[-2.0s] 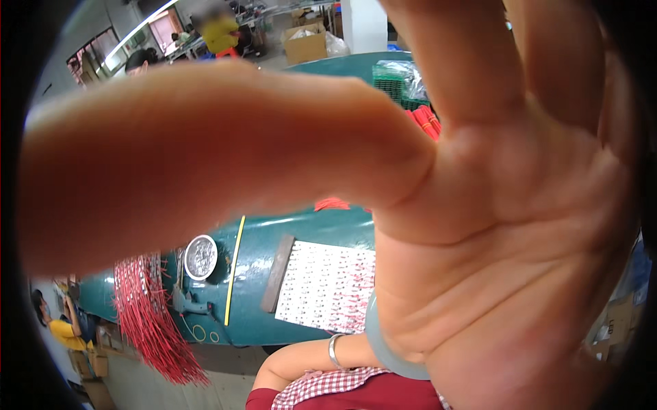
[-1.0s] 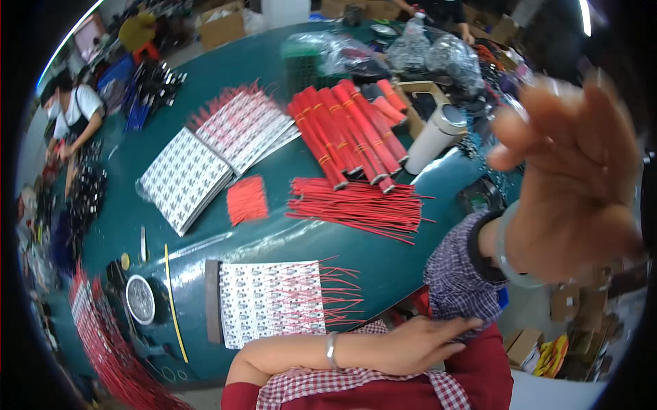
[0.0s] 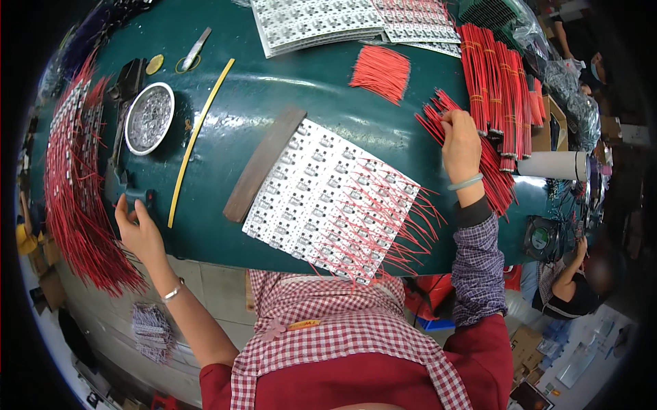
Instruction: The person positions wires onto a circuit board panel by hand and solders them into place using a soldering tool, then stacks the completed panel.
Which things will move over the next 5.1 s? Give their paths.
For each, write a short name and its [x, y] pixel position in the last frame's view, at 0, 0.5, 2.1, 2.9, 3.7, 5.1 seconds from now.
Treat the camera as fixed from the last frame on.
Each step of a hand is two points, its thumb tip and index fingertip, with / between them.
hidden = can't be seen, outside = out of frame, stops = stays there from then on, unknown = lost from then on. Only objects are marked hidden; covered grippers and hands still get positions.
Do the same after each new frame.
dark green soldering gun: [119, 190] [119, 185] hidden [191, 230] [278, 208] [285, 207]
small bunch of short red wires: hidden hidden [376, 66] [362, 103] [342, 151] [341, 151]
left hand: [134, 199]/[123, 193] [136, 178]/[136, 202] unknown
right hand: [444, 122]/[446, 118] [405, 134]/[398, 125] [381, 69]/[380, 65] [373, 112]/[372, 111] [360, 157]/[348, 148] [356, 160]/[349, 148]

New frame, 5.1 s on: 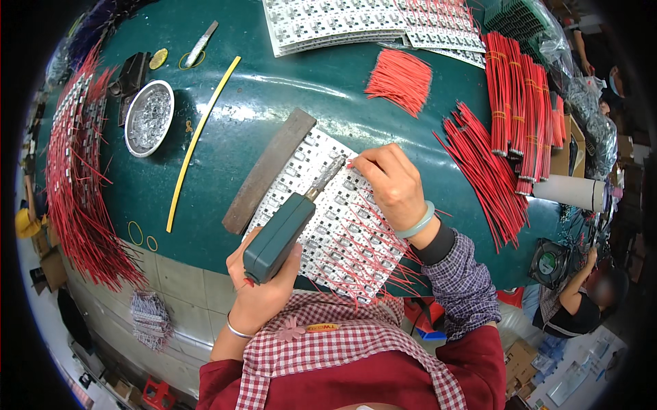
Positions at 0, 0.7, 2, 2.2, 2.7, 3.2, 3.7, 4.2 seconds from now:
dark green soldering gun: [285, 229] [273, 237] [286, 229] [286, 229] [287, 229] [273, 238] [270, 241] [276, 244]
small bunch of short red wires: [351, 164] [352, 164] [347, 170] [348, 170] [348, 170] [346, 171] [345, 175] [344, 176]
left hand: [295, 249]/[290, 241] [289, 254]/[281, 240] [292, 248]/[287, 244] [293, 247]/[287, 246] [291, 248]/[285, 245] [286, 255]/[280, 247] [284, 260]/[278, 249] [287, 261]/[281, 253]
right hand: [367, 174]/[360, 162] [366, 173]/[360, 163] [361, 185]/[354, 169] [360, 185]/[354, 170] [359, 182]/[354, 171] [357, 182]/[354, 172] [361, 186]/[355, 175] [359, 186]/[355, 179]

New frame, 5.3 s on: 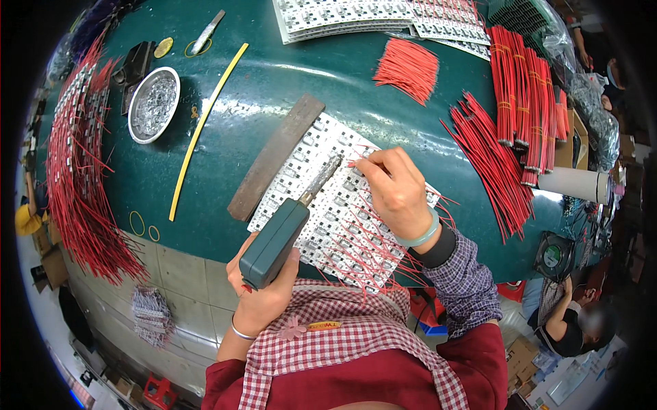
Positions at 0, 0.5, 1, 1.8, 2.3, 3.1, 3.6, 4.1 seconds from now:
right hand: [372, 174]/[363, 165] [375, 175]/[363, 165] [373, 175]/[363, 165] [361, 184]/[356, 173] stops

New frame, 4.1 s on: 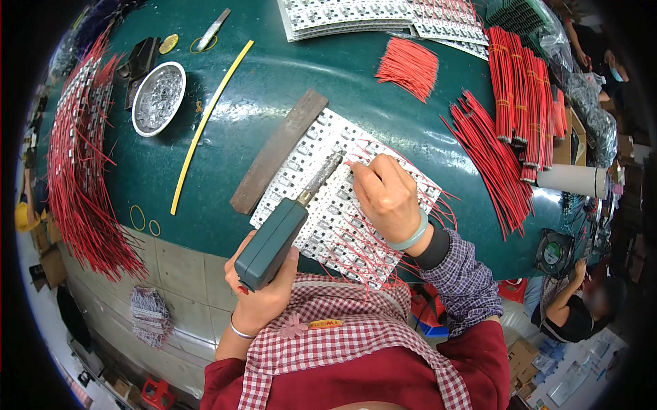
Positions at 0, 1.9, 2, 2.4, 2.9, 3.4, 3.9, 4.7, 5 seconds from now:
dark green soldering gun: [277, 235] [273, 245] [272, 245] [275, 244] [280, 245] [271, 249] [271, 250] [282, 243] [274, 247]
small bunch of short red wires: [350, 164] [346, 171] [346, 172] [343, 178] stops
left hand: [291, 252]/[285, 243] [287, 263]/[280, 255] [287, 263]/[280, 256] [287, 263]/[281, 253] [288, 262]/[283, 255] [285, 265]/[278, 258] [283, 266]/[277, 257] [288, 261]/[284, 257] [287, 262]/[281, 257]
right hand: [360, 176]/[361, 171] [363, 181]/[356, 172] [363, 181]/[356, 173] [356, 189]/[351, 180] [353, 189]/[350, 185] [352, 187]/[348, 182] [355, 188]/[349, 181] stops

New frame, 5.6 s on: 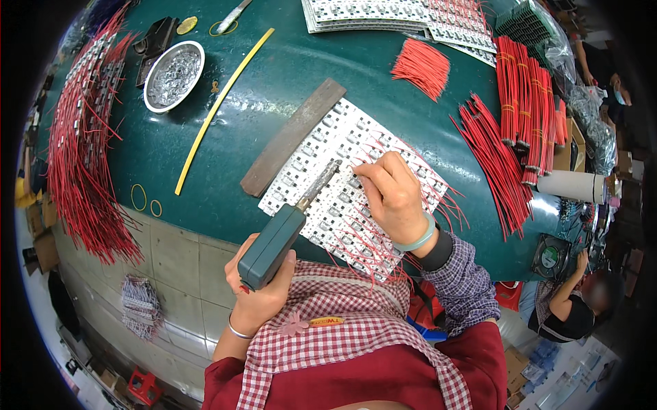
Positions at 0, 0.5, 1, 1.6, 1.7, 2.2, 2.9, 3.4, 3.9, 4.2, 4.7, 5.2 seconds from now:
dark green soldering gun: [277, 238] [274, 239] [281, 240] [267, 247] [268, 245] [246, 221] [225, 207] [220, 200] [227, 212] [231, 222] [263, 241] [269, 245]
small bunch of short red wires: hidden hidden hidden hidden hidden hidden [400, 59] [400, 52] [397, 107] [382, 149] [348, 183] [345, 182]
left hand: [289, 255]/[283, 246] [287, 256]/[280, 248] [290, 258]/[286, 250] [284, 261]/[277, 252] [285, 260]/[275, 249] [271, 234]/[260, 216] [259, 223]/[252, 215] [245, 214]/[246, 235] [254, 231]/[245, 213] [257, 247]/[242, 216] [278, 259]/[268, 246] [278, 262]/[274, 250]
right hand: [366, 178]/[363, 171] [373, 178]/[367, 170] [369, 182]/[359, 172] [365, 181]/[358, 175] [366, 181]/[360, 174] [425, 94]/[426, 94] [399, 73]/[400, 68] [398, 69]/[397, 61] [397, 119]/[399, 121] [395, 160]/[390, 155] [357, 196]/[353, 184] [354, 197]/[348, 184]

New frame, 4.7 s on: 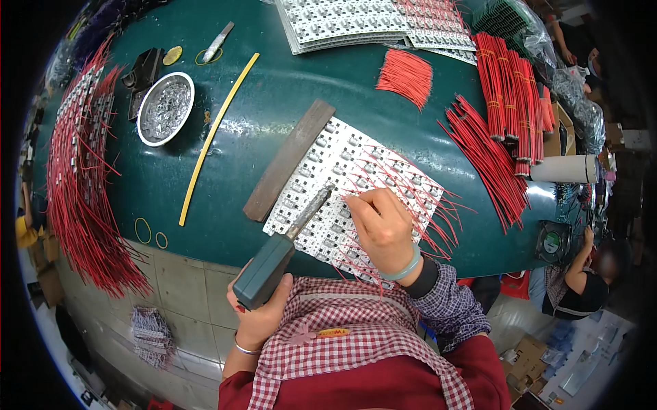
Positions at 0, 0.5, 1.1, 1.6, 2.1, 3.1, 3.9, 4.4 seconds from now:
dark green soldering gun: [270, 262] [276, 266] [282, 265] [276, 268] [274, 268] [266, 273] [276, 272] [269, 279]
small bunch of short red wires: [346, 198] [344, 197] [344, 198] [343, 197] [343, 197] [345, 211] [339, 204] [340, 203]
left hand: [287, 278]/[276, 266] [287, 281]/[282, 270] [290, 275]/[284, 271] [286, 280]/[281, 273] [286, 279]/[281, 273] [281, 284]/[272, 272] [286, 284]/[281, 277] [283, 292]/[278, 283]
right hand: [357, 209]/[352, 198] [353, 211]/[347, 199] [355, 215]/[349, 198] [353, 210]/[347, 199] [353, 209]/[347, 200] [362, 219]/[354, 212] [360, 211]/[346, 202] [360, 212]/[347, 201]

